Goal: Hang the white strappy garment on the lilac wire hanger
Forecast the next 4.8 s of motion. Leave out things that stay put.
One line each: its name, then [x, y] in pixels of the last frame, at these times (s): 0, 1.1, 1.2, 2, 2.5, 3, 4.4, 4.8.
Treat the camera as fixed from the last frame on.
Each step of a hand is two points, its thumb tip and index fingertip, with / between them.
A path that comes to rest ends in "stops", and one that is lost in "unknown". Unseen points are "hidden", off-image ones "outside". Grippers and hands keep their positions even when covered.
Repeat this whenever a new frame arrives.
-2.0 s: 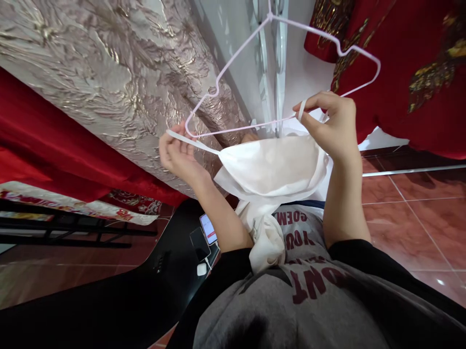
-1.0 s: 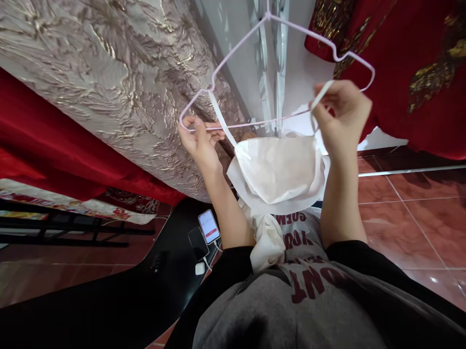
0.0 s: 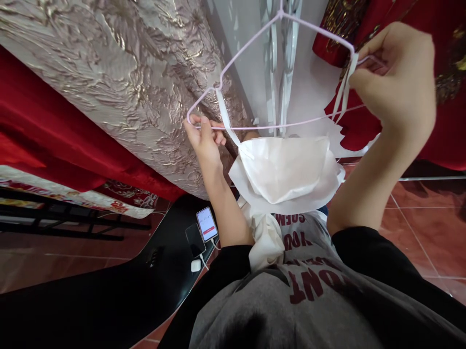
white strappy garment: [282, 182] [278, 176] [274, 177] [278, 182] [280, 179] [280, 179] [277, 184] [280, 183]
left hand: [205, 109]/[202, 123] [170, 109]/[187, 85] [186, 114]/[182, 101] [213, 108]/[222, 126] [216, 110]/[224, 127] [218, 115]/[226, 128] [197, 93]/[207, 95] [189, 110]/[209, 126]
right hand: [357, 84]/[355, 73] [280, 136]/[274, 124] [279, 136]/[274, 124] [341, 84]/[340, 62] [369, 95]/[402, 44] unknown

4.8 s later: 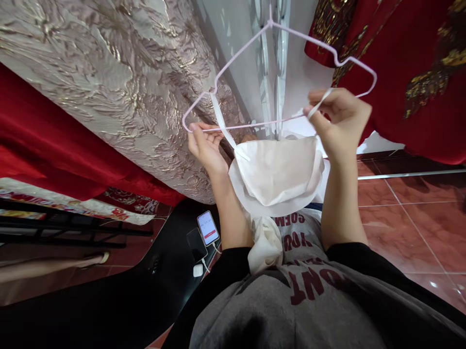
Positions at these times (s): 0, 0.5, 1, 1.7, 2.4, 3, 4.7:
left hand: [184, 116]/[205, 130] [181, 123]/[200, 131] [196, 117]/[219, 130] [188, 125]/[173, 113] [198, 122]/[210, 128] [204, 121]/[213, 129] unknown
right hand: [306, 109]/[312, 102] [353, 76]/[350, 62] [271, 133]/[268, 128] [281, 128]/[277, 128] [323, 106]/[320, 94] [367, 65]/[395, 36] [282, 127]/[285, 130]

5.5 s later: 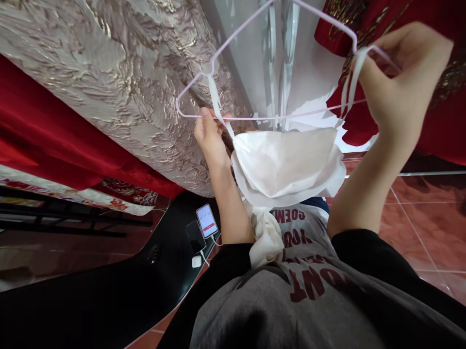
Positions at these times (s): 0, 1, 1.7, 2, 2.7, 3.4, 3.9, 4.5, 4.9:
lilac wire hanger: [281, 117] [278, 117] [280, 115] [269, 111] [273, 116] [272, 116] [274, 115] [283, 115] [287, 114]
white strappy garment: [284, 176] [280, 173] [274, 176] [278, 178] [276, 180] [272, 180] [283, 179] [270, 178] [276, 177]
left hand: [195, 104]/[214, 116] [163, 91]/[190, 69] [171, 108]/[182, 95] [214, 105]/[225, 108] [212, 103]/[224, 114] [221, 105]/[227, 116] [224, 109]/[229, 116] [183, 129]/[188, 112] [202, 92]/[203, 90]
right hand: [355, 65]/[357, 65] [286, 120]/[281, 119] [287, 121]/[283, 120] [326, 95]/[338, 71] [336, 80]/[325, 89] [314, 90]/[317, 64] [307, 83]/[322, 42] [295, 112]/[300, 99] [299, 115]/[304, 101]

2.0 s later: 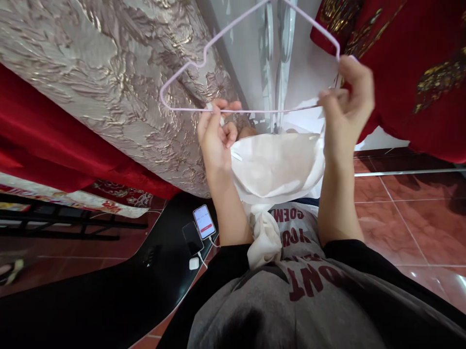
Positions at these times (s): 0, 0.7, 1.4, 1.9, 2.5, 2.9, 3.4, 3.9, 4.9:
lilac wire hanger: [268, 111] [271, 115] [271, 115] [273, 115] [282, 115] [286, 114] [283, 114] [275, 113] [277, 117]
left hand: [212, 104]/[223, 107] [210, 102]/[223, 113] [219, 104]/[225, 116] [222, 108]/[228, 115] [180, 128]/[185, 111] [200, 91]/[201, 89] [203, 84]/[200, 66] [189, 107]/[202, 109] [187, 108]/[200, 112]
right hand: [324, 95]/[336, 71] [334, 80]/[323, 89] [313, 90]/[316, 64] [306, 82]/[321, 43] [294, 112]/[299, 99] [298, 114]/[303, 101] [293, 119]/[297, 106] [318, 105]/[328, 84] [353, 81]/[354, 36]

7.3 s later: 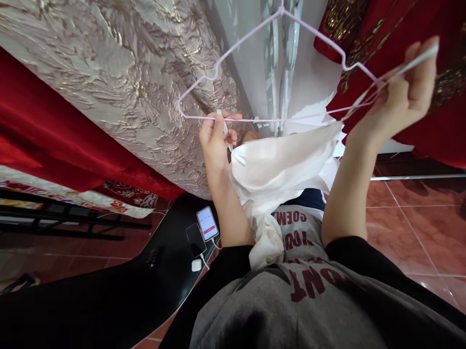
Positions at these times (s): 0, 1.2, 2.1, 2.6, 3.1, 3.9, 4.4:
left hand: [220, 112]/[226, 118] [188, 128]/[182, 112] [203, 111]/[216, 118] [203, 105]/[217, 115] [189, 102]/[213, 116] [234, 124]/[240, 134] [177, 92]/[199, 70]
right hand: [396, 78]/[416, 30] [298, 125]/[293, 122] [286, 127]/[288, 125] [379, 73]/[381, 75] [362, 65]/[364, 65] [293, 117]/[291, 121] [293, 119]/[290, 122]

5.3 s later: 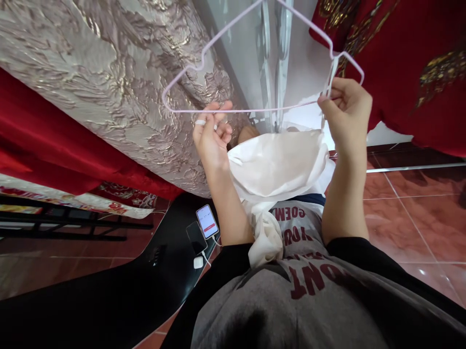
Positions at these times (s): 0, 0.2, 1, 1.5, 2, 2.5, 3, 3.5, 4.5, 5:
lilac wire hanger: [264, 111] [265, 110] [268, 112] [272, 112] [273, 112] [276, 114] [279, 114] [279, 112] stops
left hand: [211, 106]/[216, 101] [208, 107]/[220, 106] [215, 110]/[221, 118] [218, 107]/[222, 118] [198, 148]/[196, 124] [207, 81]/[204, 81] [204, 82]/[214, 97] unknown
right hand: [318, 102]/[321, 85] [331, 92]/[331, 86] [348, 61]/outside [341, 87]/[337, 64] [302, 98]/[299, 74] [295, 102]/[302, 75] [298, 99]/[301, 79] [301, 97]/[296, 83] [351, 61]/[345, 60] [288, 111]/[283, 114]

